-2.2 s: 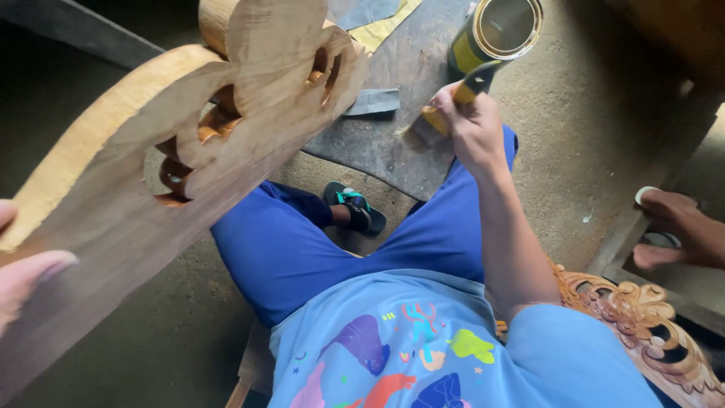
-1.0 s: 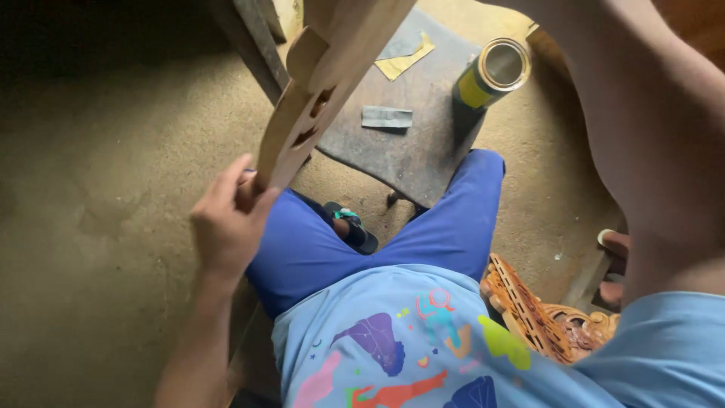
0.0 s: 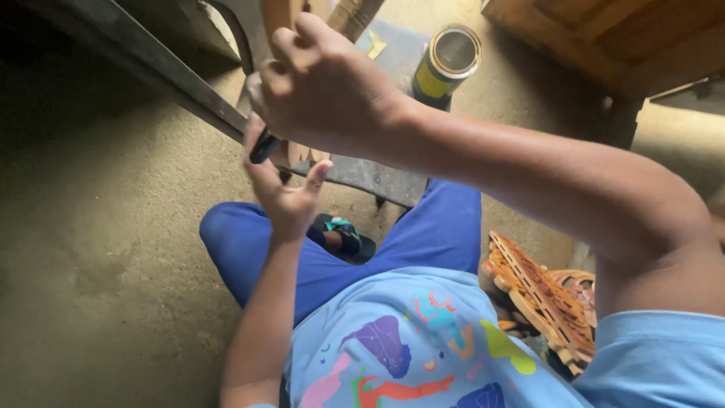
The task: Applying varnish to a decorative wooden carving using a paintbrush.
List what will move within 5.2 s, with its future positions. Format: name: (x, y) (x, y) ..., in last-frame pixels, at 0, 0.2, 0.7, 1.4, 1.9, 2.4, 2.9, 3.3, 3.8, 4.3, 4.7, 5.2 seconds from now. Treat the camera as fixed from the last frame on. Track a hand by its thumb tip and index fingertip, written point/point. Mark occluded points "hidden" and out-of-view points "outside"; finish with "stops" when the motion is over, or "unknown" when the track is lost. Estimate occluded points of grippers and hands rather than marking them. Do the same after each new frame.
carved wooden panel: (312, 11) (324, 46) (278, 98) (282, 101) (285, 102) (284, 106) (282, 108) (292, 111) (291, 115) (270, 126) (227, 130) (175, 138)
yellow-handled paintbrush: (266, 138) (253, 157) (402, 160) (342, 167) (362, 137) (349, 143) (354, 172) (340, 155) (355, 150) (394, 137) (343, 160) (358, 136)
left hand: (330, 162)/(270, 136) (295, 159)/(270, 138) (275, 146)/(243, 136) (277, 145)/(245, 134) (277, 160)/(244, 151) (274, 176)/(236, 171) (279, 173)/(241, 167) (288, 174)/(253, 167) (283, 183)/(250, 177) (263, 197)/(228, 178) (226, 200)/(196, 182) (223, 216)/(197, 210)
right hand: (282, 65)/(288, 67) (260, 93)/(264, 86) (394, 173)/(397, 164) (345, 188)/(336, 176) (353, 148)/(360, 133) (344, 140)/(345, 134) (354, 183)/(352, 179) (333, 164)/(332, 160) (343, 165)/(343, 151) (392, 138)/(395, 127) (346, 161)/(346, 152) (361, 145)/(363, 126)

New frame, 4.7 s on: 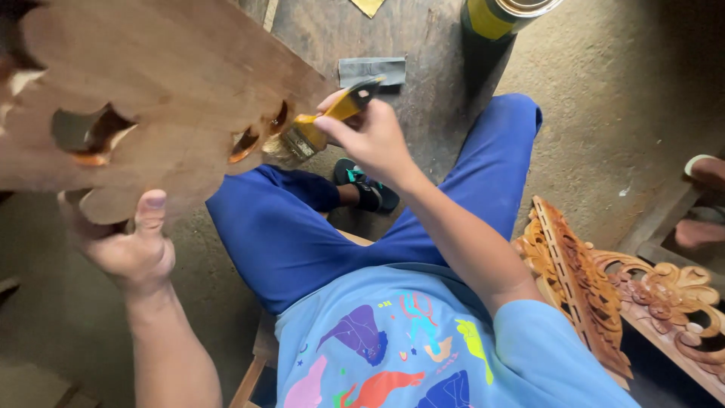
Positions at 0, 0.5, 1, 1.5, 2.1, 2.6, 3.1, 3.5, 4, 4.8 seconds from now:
carved wooden panel: (136, 91) (66, 105) (127, 66) (123, 88) (136, 105) (142, 111) (172, 69) (163, 83) (146, 87) (162, 69)
yellow-handled paintbrush: (323, 120) (323, 113) (144, 220) (110, 277) (260, 257) (223, 275) (256, 199) (181, 255) (181, 328) hidden
left hand: (154, 194)/(101, 177) (161, 207)/(124, 203) (184, 222)/(143, 204) (182, 228)/(139, 206) (190, 216)/(133, 201) (187, 225)/(143, 200) (207, 230)/(164, 214) (203, 232)/(162, 212) (193, 232)/(153, 213) (200, 237)/(159, 222)
right hand: (328, 122)/(328, 108) (328, 127)/(330, 96) (134, 232)/(84, 236) (121, 282)/(69, 291) (252, 257)/(227, 268) (226, 272)/(174, 284) (231, 220)/(194, 163) (157, 242)/(114, 246) (127, 270)/(71, 304) unknown

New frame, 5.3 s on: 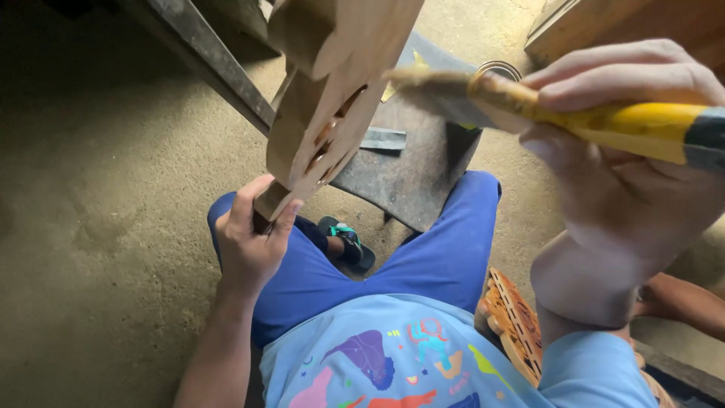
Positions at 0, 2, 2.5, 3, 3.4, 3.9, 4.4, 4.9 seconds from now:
carved wooden panel: (340, 74) (134, 114) (184, 215) (108, 263) (88, 278) (69, 277) (222, 109) (352, 75)
yellow-handled paintbrush: (555, 111) (586, 209) (559, 188) (540, 173) (522, 176) (511, 174) (551, 202) (585, 242)
left hand: (297, 202)/(274, 180) (259, 238)/(227, 225) (146, 314)/(130, 301) (89, 373)/(70, 352) (65, 394)/(48, 376) outside (277, 69)/(252, 16) (387, 45)/(379, 41)
right hand: (505, 135)/(548, 94) (608, 209)/(603, 188) unknown

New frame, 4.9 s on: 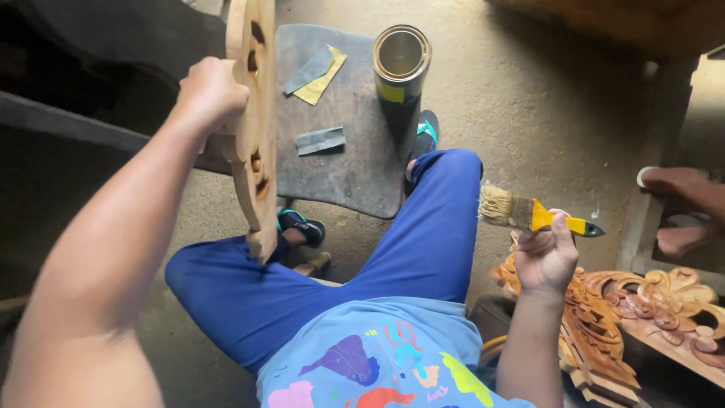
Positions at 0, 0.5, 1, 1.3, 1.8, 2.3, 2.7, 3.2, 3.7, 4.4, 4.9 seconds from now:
carved wooden panel: (256, 113) (300, 131) (317, 161) (324, 157) (330, 177) (330, 177) (330, 177) (330, 177) (336, 178) (324, 193) (289, 209)
yellow-handled paintbrush: (537, 215) (546, 201) (542, 206) (539, 155) (416, 64) (429, 48) (442, 41) (515, 37) (411, 243) (362, 271) (360, 259)
left hand: (236, 93)/(234, 88) (347, 119)/(325, 113) (369, 119)/(364, 124) (401, 145)/(394, 129) (391, 138)/(394, 97) (389, 131)/(386, 101) (390, 132)/(387, 101) (385, 135)/(376, 106) (271, 274)/(281, 280) (285, 266)/(295, 277) (226, 286)/(226, 284)
right hand: (563, 219)/(555, 213) (570, 206)/(564, 201) (570, 203)/(563, 202) (558, 140)/(562, 135) (411, 80)/(411, 66) (428, 42)/(431, 35) (441, 38)/(443, 30) (560, 59)/(549, 48) (417, 241)/(421, 232) (361, 271)/(367, 261) (359, 260)/(367, 249)

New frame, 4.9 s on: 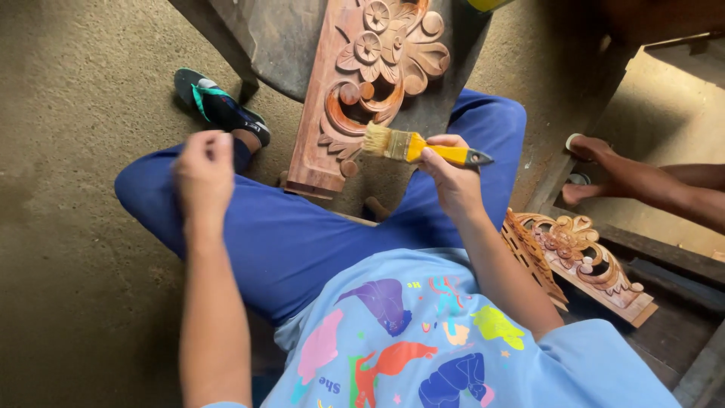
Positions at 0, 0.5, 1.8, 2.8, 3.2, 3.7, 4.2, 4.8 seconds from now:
carved wooden panel: (368, 51) (368, 51) (368, 51) (394, 59) (386, 49) (362, 47) stops
yellow-handled paintbrush: (421, 147) (435, 102) (454, 115) (506, 102) (493, 115) (396, 84) (389, 92) (401, 73)
left hand: (223, 141)/(221, 138) (182, 152)/(170, 161) (164, 150)/(157, 162) (375, 161)/(366, 132) (374, 150)/(365, 126) (186, 143)/(149, 138) (169, 126)/(141, 126) (168, 129)/(142, 130)
right hand: (424, 147)/(430, 137) (434, 106)/(439, 92) (447, 127)/(452, 116) (512, 105)/(517, 94) (494, 119)/(502, 106) (392, 98)/(398, 84) (401, 94)/(398, 84) (396, 82)/(402, 68)

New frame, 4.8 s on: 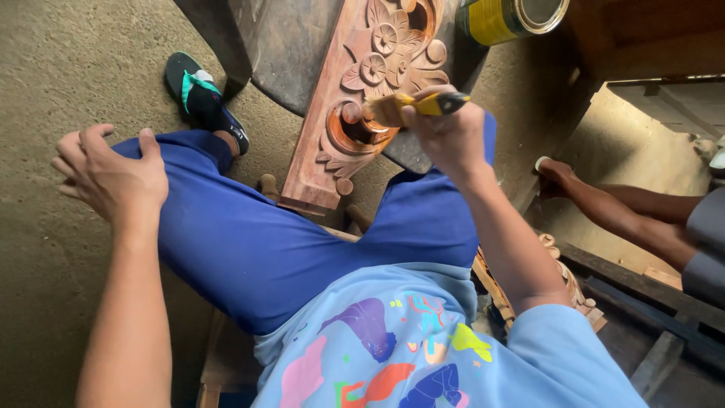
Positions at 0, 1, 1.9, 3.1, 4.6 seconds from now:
yellow-handled paintbrush: (413, 107) (384, 77) (331, 69) (345, 58) (368, 48)
left hand: (145, 135)/(115, 135) (147, 134)/(117, 137) (144, 131)/(115, 137) (141, 135)/(118, 142) (122, 154)/(106, 158)
right hand: (407, 114)/(415, 101) (375, 93)/(381, 78) (339, 73)/(345, 62) (339, 76)/(347, 59) (344, 51)/(374, 33)

